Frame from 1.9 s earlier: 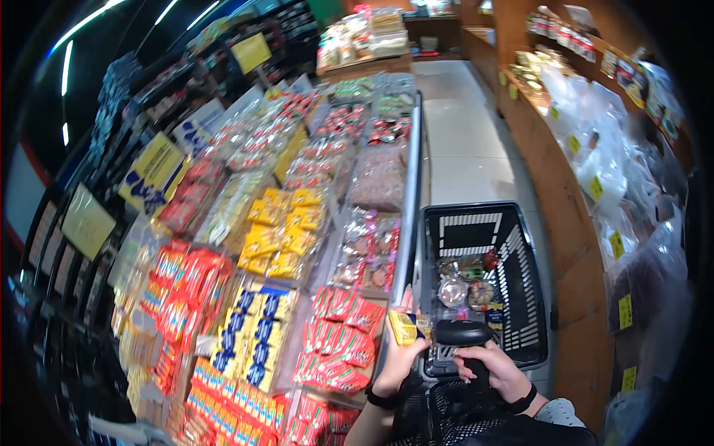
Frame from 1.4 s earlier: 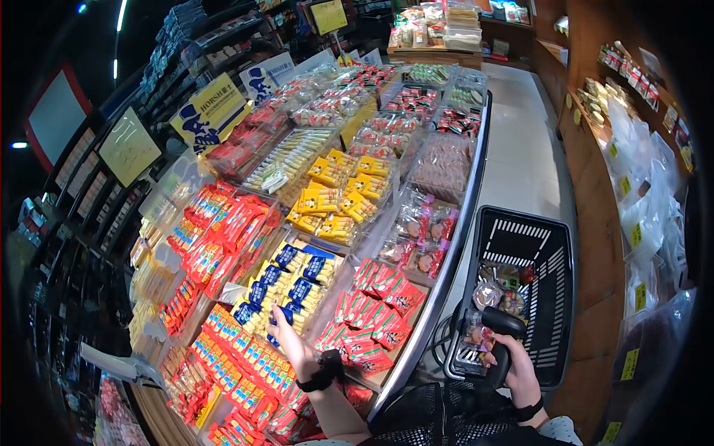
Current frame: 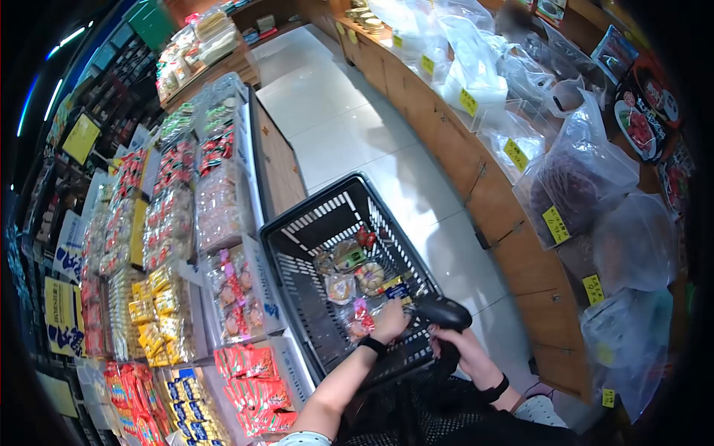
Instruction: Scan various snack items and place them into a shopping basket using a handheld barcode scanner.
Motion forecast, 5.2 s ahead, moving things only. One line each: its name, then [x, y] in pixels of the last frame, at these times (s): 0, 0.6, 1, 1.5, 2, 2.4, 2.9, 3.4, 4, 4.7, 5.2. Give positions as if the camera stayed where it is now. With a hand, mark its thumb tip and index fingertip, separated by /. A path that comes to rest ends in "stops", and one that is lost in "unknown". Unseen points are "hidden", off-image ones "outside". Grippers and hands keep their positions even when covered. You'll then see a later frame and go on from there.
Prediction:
black handheld barcode scanner: [443, 312] [446, 320] [449, 320] [388, 362] [326, 421] [332, 427] [327, 423] [334, 406] [443, 308] [447, 320] [421, 338]
blue and yellow snack pack: [396, 291] [395, 291] [388, 283] [308, 344] [285, 388] outside outside outside stops
yellow snack pack: [387, 325] [387, 325] [387, 325] [387, 325] [387, 325] [387, 325] [387, 325] [387, 325] [387, 325] [387, 330] [296, 352]
left hand: [408, 312]/[396, 295] [404, 294]/[382, 287] [384, 283]/[390, 286] [306, 352]/[316, 335] [275, 410]/[291, 385] outside outside [212, 435]/[211, 432] [336, 321]/[325, 316] [391, 327]/[381, 316] [277, 364]/[291, 342]
right hand: [437, 329]/[434, 329] [443, 337]/[438, 326] [443, 340]/[439, 332] [384, 389]/[373, 367] [342, 430]/[325, 414] [343, 436]/[333, 423] [338, 431]/[332, 419] [342, 417]/[335, 401] [432, 325]/[429, 320] [437, 337]/[433, 332] [405, 355]/[403, 345]

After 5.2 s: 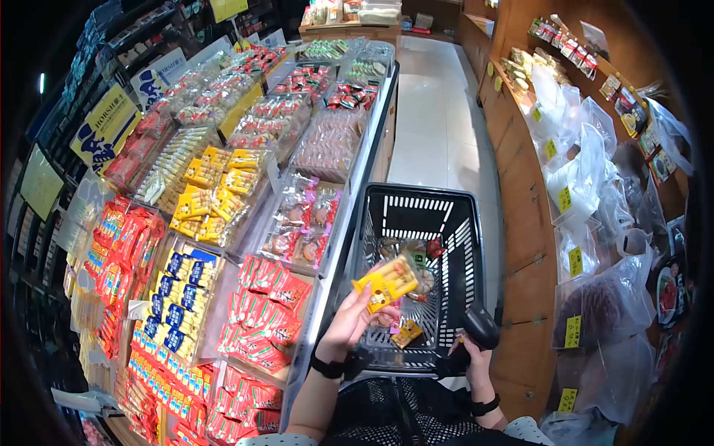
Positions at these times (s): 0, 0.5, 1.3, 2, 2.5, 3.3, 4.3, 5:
black handheld barcode scanner: [481, 327] [403, 335] [353, 316] [444, 326] [432, 328] [478, 330] [472, 328] [398, 325]
yellow snack pack: [387, 282] [342, 287] [337, 285] [202, 233] [211, 224] stops
yellow snack pack: [406, 333] [406, 333] [406, 333] [406, 333] [406, 333] [412, 326] [402, 279] [330, 287]
left hand: [367, 283]/[384, 273] [340, 307]/[325, 270] [333, 310]/[309, 271] [179, 236]/[194, 222] [201, 229]/[199, 235] [419, 323]/[411, 316] [418, 294]/[414, 258] [324, 301]/[300, 267]
right hand: [462, 335]/[461, 328] [389, 357]/[395, 327] [360, 333]/[369, 322] [425, 339]/[433, 325] [418, 343]/[426, 332] [462, 339]/[471, 331] [453, 340]/[466, 328] [384, 343]/[392, 334]

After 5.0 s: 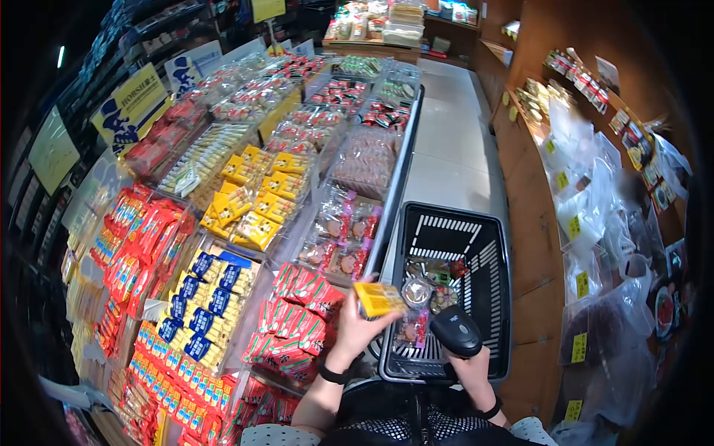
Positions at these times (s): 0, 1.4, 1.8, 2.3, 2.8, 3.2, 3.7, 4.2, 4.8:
black handheld barcode scanner: [456, 331] [502, 333] [517, 332] [515, 319] [517, 323] [510, 317] [508, 311] [514, 310] [518, 307]
yellow snack pack: [379, 299] [264, 203] stops
clear and pink cookie pack: [414, 324] hidden [414, 319] [408, 323] [459, 300] [451, 302] [439, 300] [337, 247] [319, 250]
left hand: [393, 310]/[370, 276] [461, 313]/[446, 300] [435, 327]/[416, 303] [415, 320]/[400, 305] [477, 315]/[475, 291] [473, 322]/[467, 293] [453, 318]/[448, 290] [359, 246]/[344, 234] [468, 266]/[453, 248]
right hand: [444, 348]/[449, 340] [493, 345]/[498, 340] [506, 344]/[509, 337] [508, 328]/[505, 328] [511, 334]/[510, 327] [505, 330]/[501, 326] [503, 322]/[500, 325] [508, 319]/[504, 321] [513, 315]/[508, 316]

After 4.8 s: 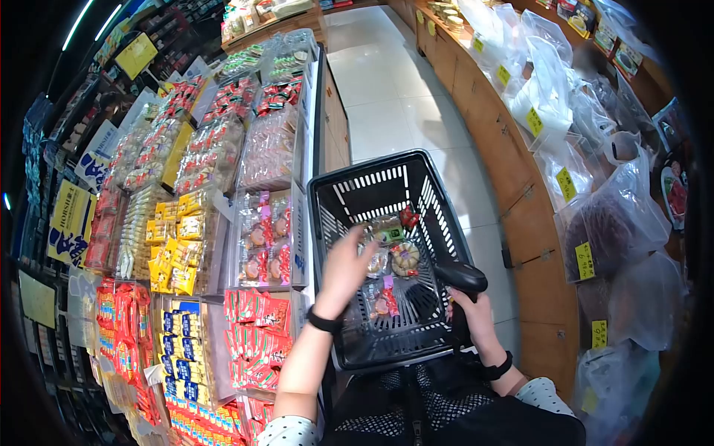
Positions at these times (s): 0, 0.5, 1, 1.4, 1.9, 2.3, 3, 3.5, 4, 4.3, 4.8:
black handheld barcode scanner: [460, 277] [474, 286] [477, 281] [469, 276] [423, 301] [432, 313] [485, 294] [495, 285] [492, 286] [473, 289] [467, 257]
black plastic shopping basket: [388, 259] [388, 259] [388, 259] [388, 259] [388, 259] [388, 259] [388, 259] [388, 259] [388, 259] [391, 266] [390, 234]
clear and pink cookie pack: [382, 300] [382, 294] [380, 290] [371, 254] [370, 299] [372, 306] [257, 242] [277, 215] [255, 268] stops
left hand: [374, 247]/[355, 229] [400, 303]/[373, 287] [390, 289]/[365, 280] [375, 273]/[380, 266] [386, 321]/[402, 311] [377, 325]/[388, 310] [259, 253]/[252, 256] [290, 220]/[282, 216] [353, 326]/[321, 300] [341, 337]/[327, 304] [328, 296]/[328, 270]
right hand: [452, 290]/[450, 290] [466, 298]/[461, 299] [469, 292]/[464, 296] [460, 289]/[456, 293] [419, 320]/[416, 321] [428, 331]/[425, 330] [475, 307]/[470, 307] [485, 295]/[481, 297] [479, 295]/[480, 291] [466, 297]/[464, 294] [461, 259]/[457, 262]

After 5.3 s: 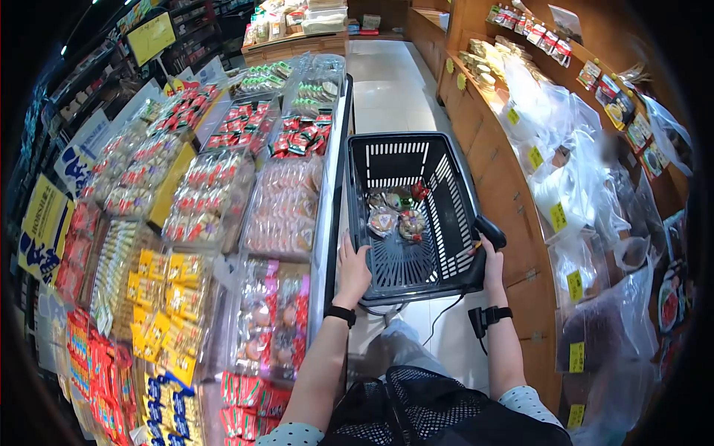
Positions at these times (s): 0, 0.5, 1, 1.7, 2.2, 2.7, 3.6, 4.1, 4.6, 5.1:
black handheld barcode scanner: [490, 232] [482, 182] [482, 176] [481, 175] [481, 175] [468, 162] [403, 159] [415, 157] [437, 150] [465, 171]
black plastic shopping basket: [409, 216] [409, 182] stops
pale pink wrapped pastry: [383, 221] [383, 221] [383, 221] [380, 215] [407, 186] [393, 182] [308, 201] [290, 240] [294, 221] [294, 221]
left hand: [361, 259]/[367, 246] [378, 192]/[376, 173] [424, 160]/[410, 152] [399, 198]/[382, 173] [428, 153]/[402, 148] [410, 146]/[394, 123] [326, 176]/[291, 173] [308, 232]/[288, 223] [346, 149]/[331, 136] [404, 187]/[405, 180]
right hand: [484, 235]/[476, 240] [477, 184]/[474, 186] [477, 178]/[474, 181] [475, 177]/[473, 180] [476, 178]/[473, 182] [459, 169]/[460, 165] [403, 171]/[400, 172] [413, 165]/[411, 169] [433, 157]/[430, 161] [460, 177]/[460, 176]

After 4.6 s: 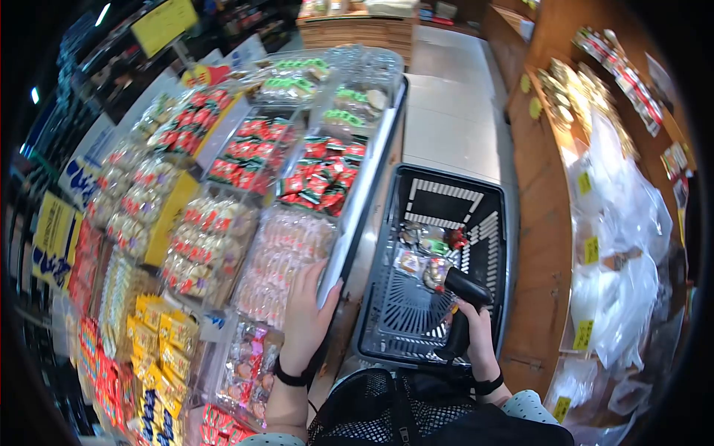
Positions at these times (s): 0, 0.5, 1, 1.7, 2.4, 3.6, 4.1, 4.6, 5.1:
black handheld barcode scanner: [467, 288] [494, 310] [491, 323] [495, 306] [434, 294] [444, 300] [467, 291] [512, 311] [510, 313]
pale pink wrapped pastry: [409, 262] [414, 256] [413, 255] [454, 242] [371, 287] [307, 270] [355, 250] hidden hidden
round pastry in clear wrapper with red label: [438, 272] [438, 272] [438, 272] [438, 272] [438, 272] [438, 272] [438, 272] [445, 261] [453, 265]
left hand: [337, 285]/[321, 258] [428, 269]/[433, 258] [426, 258]/[434, 245] [464, 262]/[461, 229] [385, 314]/[361, 268] [315, 275]/[295, 250] [428, 251]/[426, 233] [446, 278]/[457, 247] [460, 279]/[460, 256]
right hand: [458, 300]/[454, 297] [482, 323]/[485, 316] [484, 332]/[487, 328] [481, 314]/[483, 306] [423, 313]/[420, 303] [436, 320]/[437, 310] [459, 310]/[461, 299] [504, 317]/[506, 310] [499, 319]/[502, 312]

